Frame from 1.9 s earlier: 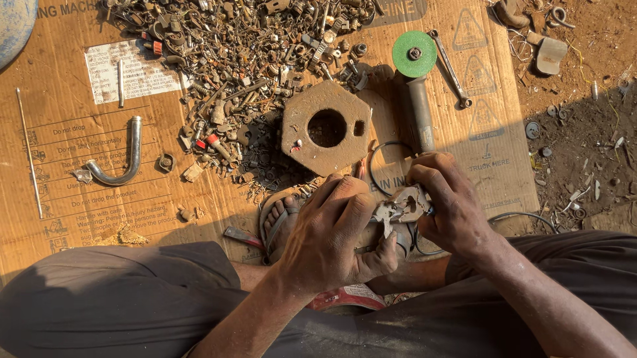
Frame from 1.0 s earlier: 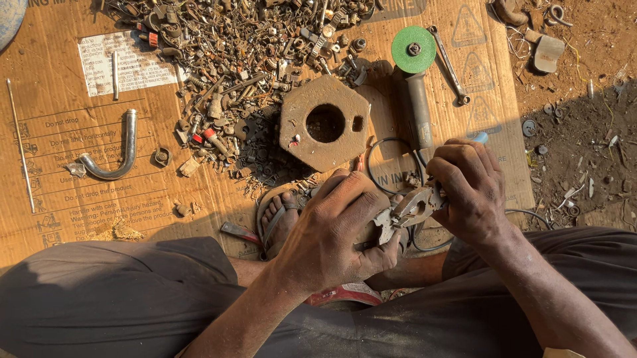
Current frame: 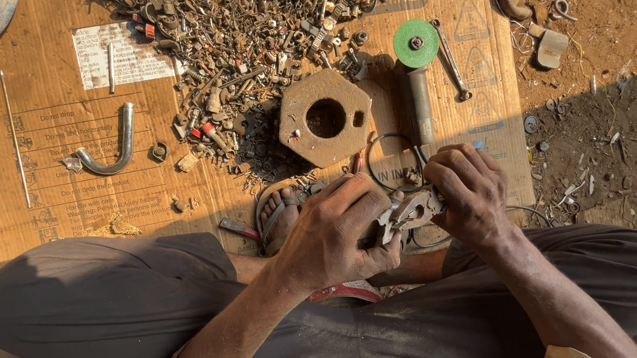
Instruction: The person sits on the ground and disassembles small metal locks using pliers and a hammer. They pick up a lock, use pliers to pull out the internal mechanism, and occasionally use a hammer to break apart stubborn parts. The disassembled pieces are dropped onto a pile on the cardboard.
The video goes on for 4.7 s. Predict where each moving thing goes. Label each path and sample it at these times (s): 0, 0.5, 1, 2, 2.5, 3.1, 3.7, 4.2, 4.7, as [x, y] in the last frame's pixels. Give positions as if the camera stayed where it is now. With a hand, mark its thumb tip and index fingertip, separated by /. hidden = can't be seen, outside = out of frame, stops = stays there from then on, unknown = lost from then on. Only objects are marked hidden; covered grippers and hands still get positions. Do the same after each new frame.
blue-handled pliers: [422, 208] [415, 207] [414, 211] [405, 213] [410, 208] [397, 201] [397, 198] [395, 201] [393, 203]
small metal lock mechanism: [385, 225] [378, 219] [379, 222] [371, 220] [360, 202] [362, 200] [362, 206] [361, 205] [361, 198]
left hand: [394, 238]/[387, 214] [389, 216]/[374, 204] [395, 210]/[377, 203] [376, 192]/[365, 195] [371, 178]/[359, 185] [374, 178]/[355, 189] [377, 199]/[360, 195] [366, 192]/[353, 192] [374, 187]/[359, 183]
right hand: [403, 195]/[426, 175] [412, 194]/[420, 179] [410, 200]/[419, 174] [414, 218]/[404, 196] [407, 253]/[395, 230] [406, 218]/[397, 183] [415, 202]/[404, 174] [416, 210]/[405, 183] [392, 247]/[383, 231]

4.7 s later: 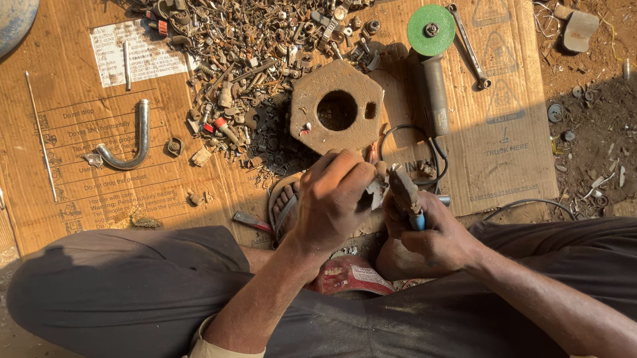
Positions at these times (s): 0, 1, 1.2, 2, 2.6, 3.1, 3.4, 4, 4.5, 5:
blue-handled pliers: [409, 199] [409, 191] [408, 191] [410, 198] [428, 195] [406, 200] [404, 199] [382, 302] [414, 194] [406, 178]
small metal lock mechanism: [373, 193] [371, 194] [371, 195] [371, 204] [365, 198] [365, 201] [365, 204] [361, 206] [350, 187] [334, 141]
left hand: [387, 182]/[372, 178] [386, 182]/[368, 186] [381, 182]/[365, 185] [373, 173]/[363, 180] [385, 176]/[368, 180] [369, 173]/[363, 179] [358, 176]/[347, 191] [389, 178]/[382, 181] [378, 168]/[361, 167] [338, 163]/[352, 115]
right hand: [407, 242]/[398, 226] [439, 200]/[420, 175] [439, 199]/[421, 174] [440, 209]/[420, 187] [429, 237]/[406, 212] [431, 204]/[418, 185] [434, 205]/[424, 186] [399, 317]/[361, 289] [414, 226]/[397, 198] [414, 218]/[395, 184]

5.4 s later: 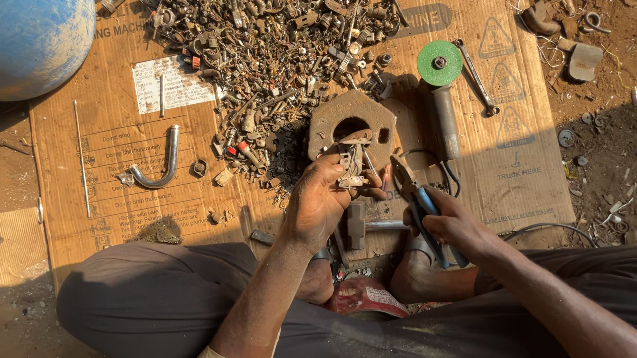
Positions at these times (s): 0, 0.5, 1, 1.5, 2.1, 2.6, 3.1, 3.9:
blue-handled pliers: [416, 194] [436, 179] [429, 186] [431, 175] [413, 211] [424, 223] [389, 232] [411, 197]
small metal lock mechanism: [351, 164] [360, 166] [344, 163] [361, 181] [357, 177] [363, 202] [351, 171] [351, 174]
left hand: [336, 165]/[371, 156] [349, 165]/[358, 131] [359, 165]/[356, 147] [357, 169]/[357, 167] [367, 180]/[355, 148] [381, 204]/[380, 186] [362, 177]/[358, 163] [362, 176]/[356, 163]
right hand: [425, 226]/[412, 208] [424, 208]/[420, 192] [424, 213]/[421, 204] [445, 232]/[417, 194] [426, 249]/[402, 187] [436, 231]/[422, 180] [418, 241]/[396, 201] [428, 212]/[423, 179]

